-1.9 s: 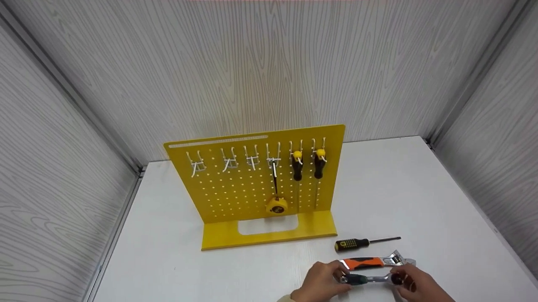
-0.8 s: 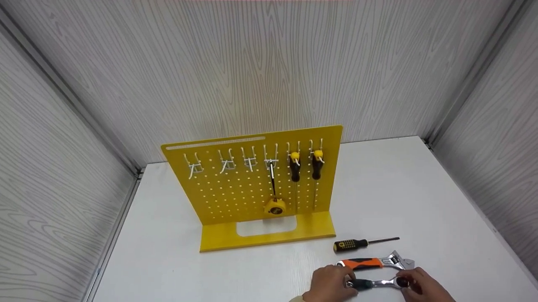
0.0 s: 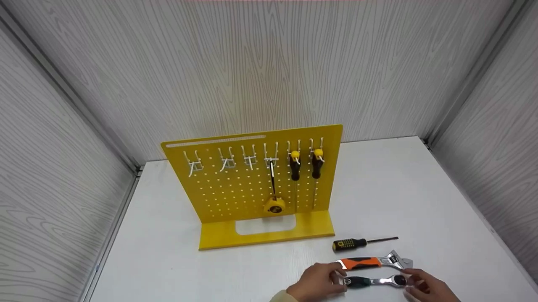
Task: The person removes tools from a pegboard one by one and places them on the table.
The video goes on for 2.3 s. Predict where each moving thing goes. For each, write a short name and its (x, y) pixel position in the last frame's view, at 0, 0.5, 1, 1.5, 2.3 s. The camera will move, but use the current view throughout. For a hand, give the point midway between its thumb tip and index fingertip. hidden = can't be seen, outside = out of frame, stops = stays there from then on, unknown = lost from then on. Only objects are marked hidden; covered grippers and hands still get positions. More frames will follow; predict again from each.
left hand: (343, 279) (316, 271) (287, 234) (275, 206) (269, 176)
right hand: (397, 274) (395, 263) (334, 236) (298, 219) (279, 209)

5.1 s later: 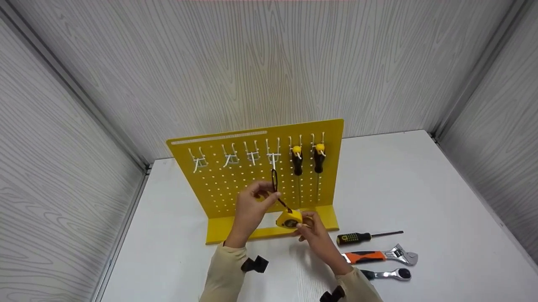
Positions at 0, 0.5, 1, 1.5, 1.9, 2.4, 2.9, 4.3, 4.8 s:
yellow tape measure: (290, 220) (313, 227) (334, 243) (363, 260) (388, 273) (406, 291) (415, 298) (413, 293) (413, 293)
left hand: (275, 186) (277, 197) (284, 221) (300, 245) (315, 264) (332, 283) (343, 294) (336, 290) (334, 286)
right hand: (296, 216) (316, 218) (334, 230) (361, 246) (384, 257) (403, 276) (413, 286) (408, 289) (417, 272)

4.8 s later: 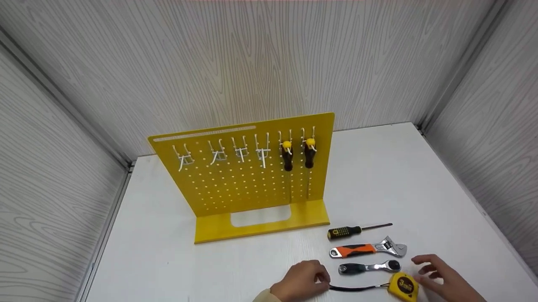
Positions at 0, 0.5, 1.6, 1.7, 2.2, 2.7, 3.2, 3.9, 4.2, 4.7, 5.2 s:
long black and yellow screwdriver: (288, 168) (288, 168) (288, 168) (288, 168) (288, 168) (286, 169) (287, 169) (288, 174) (290, 176) (291, 178) (294, 183)
left hand: (325, 281) (296, 241) (287, 173) (287, 170) (284, 160) (285, 156) (284, 158) (284, 162) (286, 163) (287, 164) (289, 169)
right hand: (406, 263) (376, 226) (295, 191) (292, 190) (282, 187) (282, 186) (282, 190) (282, 195) (284, 199) (287, 201) (290, 203)

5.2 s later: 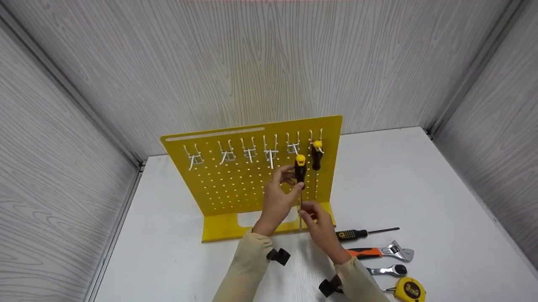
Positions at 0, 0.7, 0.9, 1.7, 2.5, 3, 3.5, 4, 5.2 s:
long black and yellow screwdriver: (301, 185) (295, 198) (290, 204) (268, 242) (263, 246) (263, 247) (263, 251) (283, 246) (283, 246)
left hand: (296, 171) (287, 181) (281, 187) (256, 233) (252, 245) (245, 248) (239, 250) (238, 244) (296, 171)
right hand: (297, 204) (298, 211) (296, 215) (290, 237) (289, 238) (296, 240) (298, 240) (301, 229) (311, 186)

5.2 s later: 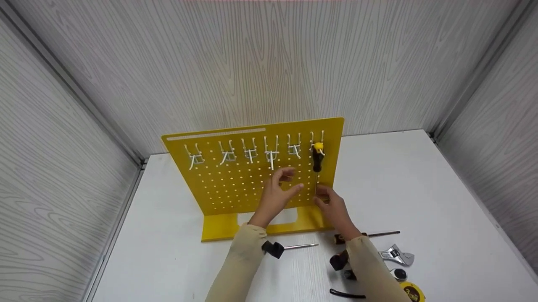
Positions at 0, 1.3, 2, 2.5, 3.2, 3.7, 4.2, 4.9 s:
long black and yellow screwdriver: (317, 169) (316, 169) (319, 174) (320, 177) (324, 183) (304, 199) (281, 224) (267, 269)
left hand: (296, 173) (314, 158) (317, 161) (318, 163) (321, 167) (295, 183) (263, 214) (245, 268)
right hand: (312, 188) (307, 195) (310, 202) (313, 207) (316, 213) (309, 221) (300, 238) (300, 262)

